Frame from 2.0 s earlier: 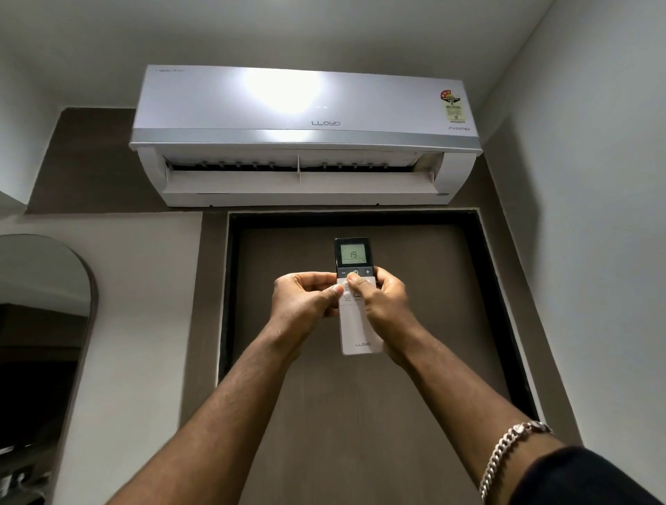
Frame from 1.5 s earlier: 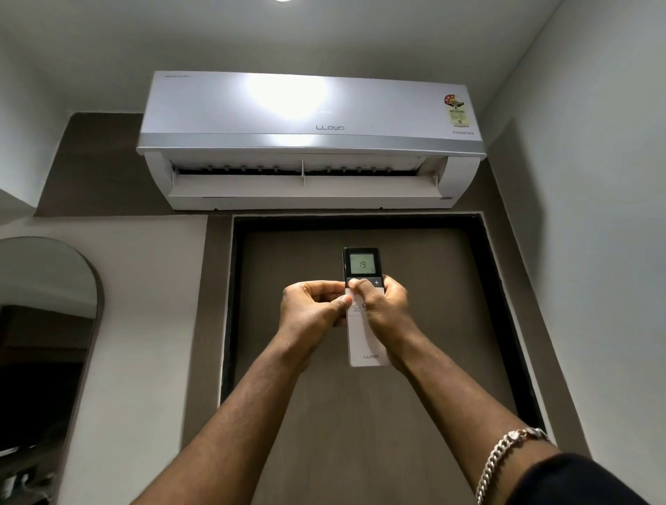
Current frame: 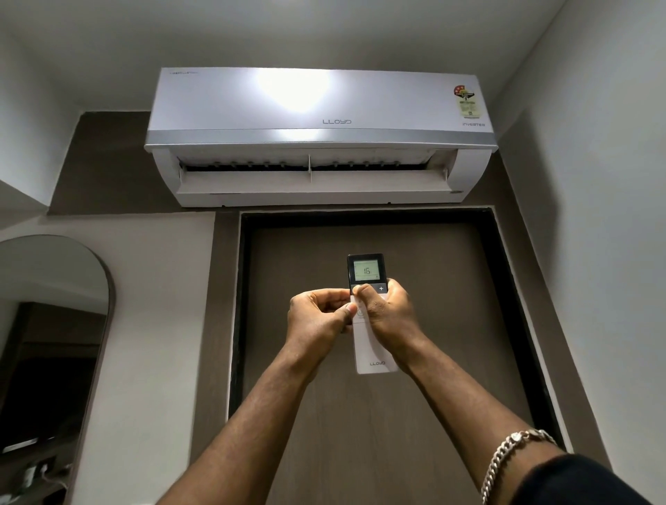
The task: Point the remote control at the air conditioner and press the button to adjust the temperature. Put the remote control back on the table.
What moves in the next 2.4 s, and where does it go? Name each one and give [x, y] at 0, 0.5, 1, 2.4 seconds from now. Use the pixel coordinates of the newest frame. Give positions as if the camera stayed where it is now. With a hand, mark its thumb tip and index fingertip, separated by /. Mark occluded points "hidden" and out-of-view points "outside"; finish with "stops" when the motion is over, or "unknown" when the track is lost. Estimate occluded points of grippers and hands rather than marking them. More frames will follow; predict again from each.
white and black AC remote control: [371, 312] [368, 319] [448, 456] hidden
left hand: [356, 303]/[353, 297] [355, 311]/[349, 305] [430, 448]/[429, 438] unknown
right hand: [358, 284]/[366, 287] [362, 298]/[363, 293] [452, 435]/[449, 430] unknown

